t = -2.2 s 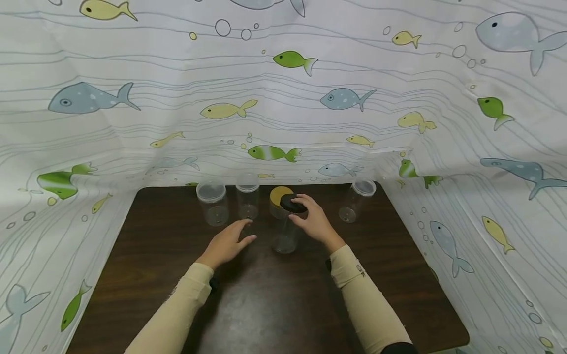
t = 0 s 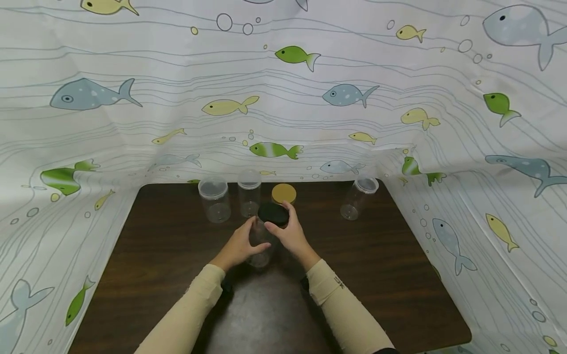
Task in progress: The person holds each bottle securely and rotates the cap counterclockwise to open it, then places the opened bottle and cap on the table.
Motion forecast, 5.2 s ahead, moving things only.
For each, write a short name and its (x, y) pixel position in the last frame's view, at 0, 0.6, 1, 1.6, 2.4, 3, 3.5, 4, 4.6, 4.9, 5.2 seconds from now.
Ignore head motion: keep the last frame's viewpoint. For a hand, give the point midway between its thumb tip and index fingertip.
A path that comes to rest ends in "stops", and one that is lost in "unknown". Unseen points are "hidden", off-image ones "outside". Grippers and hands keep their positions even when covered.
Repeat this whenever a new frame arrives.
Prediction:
tall clear plastic jar: (264, 241) (261, 242) (260, 244) (260, 247) (257, 244) (259, 242) (258, 249) (257, 241) (258, 240) (257, 246) (256, 250)
black lid with white liner: (273, 213) (269, 216) (269, 216) (269, 218) (266, 216) (271, 219) (268, 219) (269, 216) (269, 216) (265, 214) (261, 216)

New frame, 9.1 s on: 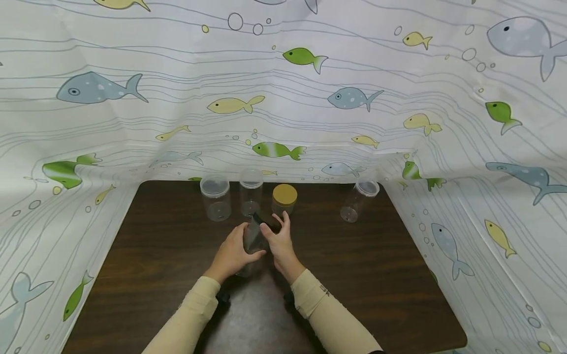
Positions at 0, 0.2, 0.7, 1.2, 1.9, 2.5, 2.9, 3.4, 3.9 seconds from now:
tall clear plastic jar: (253, 245) (254, 247) (253, 258) (251, 247) (254, 245) (253, 256) (251, 242) (253, 240) (256, 255)
left hand: (250, 239) (252, 239) (253, 251) (249, 237) (252, 240) (252, 247) (248, 239) (248, 237) (256, 246)

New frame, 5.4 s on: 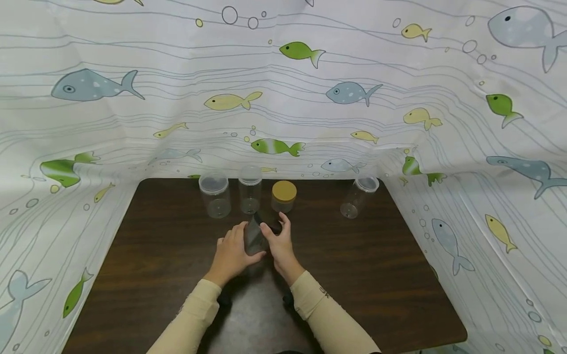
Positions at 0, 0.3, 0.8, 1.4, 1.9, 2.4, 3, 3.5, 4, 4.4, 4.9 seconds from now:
tall clear plastic jar: (253, 242) (253, 251) (255, 258) (251, 245) (250, 246) (250, 264) (241, 246) (247, 240) (247, 246) (250, 249) (248, 251)
black lid with white liner: (268, 222) (265, 222) (263, 223) (264, 222) (262, 222) (261, 230) (247, 214) (260, 220) (260, 222) (263, 220) (271, 218)
left hand: (250, 239) (252, 241) (253, 248) (246, 240) (246, 241) (250, 252) (238, 235) (243, 237) (244, 241) (246, 245) (243, 246)
right hand: (266, 219) (264, 217) (260, 224) (265, 221) (255, 221) (256, 229) (260, 219) (255, 219) (253, 220) (261, 218) (270, 218)

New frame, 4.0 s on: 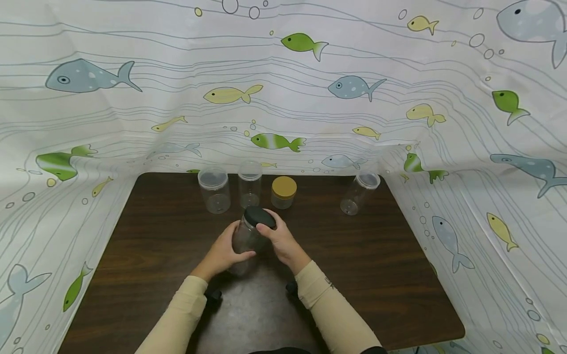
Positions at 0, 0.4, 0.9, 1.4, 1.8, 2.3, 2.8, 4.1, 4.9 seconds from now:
tall clear plastic jar: (246, 243) (250, 246) (247, 248) (246, 247) (246, 247) (246, 248) (245, 248) (238, 239) (233, 234)
black lid with white liner: (260, 218) (263, 216) (271, 214) (280, 212) (281, 213) (278, 216) (280, 220) (285, 225) (304, 232)
left hand: (244, 237) (246, 241) (243, 243) (243, 242) (242, 242) (242, 244) (241, 244) (233, 238) (227, 233)
right hand: (253, 216) (260, 215) (270, 215) (278, 210) (280, 211) (277, 211) (277, 215) (284, 232) (298, 243)

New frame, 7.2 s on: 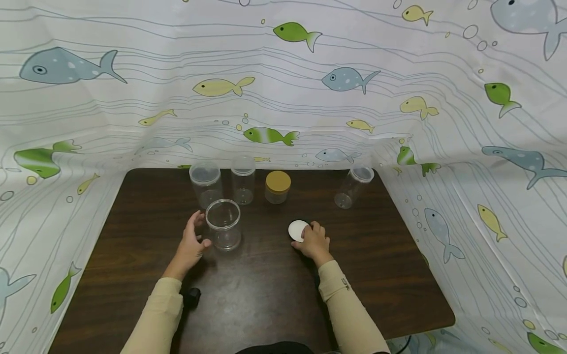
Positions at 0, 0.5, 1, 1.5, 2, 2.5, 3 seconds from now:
wide clear jar with translucent lid: (207, 185) (207, 185) (207, 185) (207, 186) (207, 188) (192, 197) (180, 206)
left hand: (197, 223) (180, 206) (188, 194) (194, 187) (197, 187) (185, 197) (171, 203)

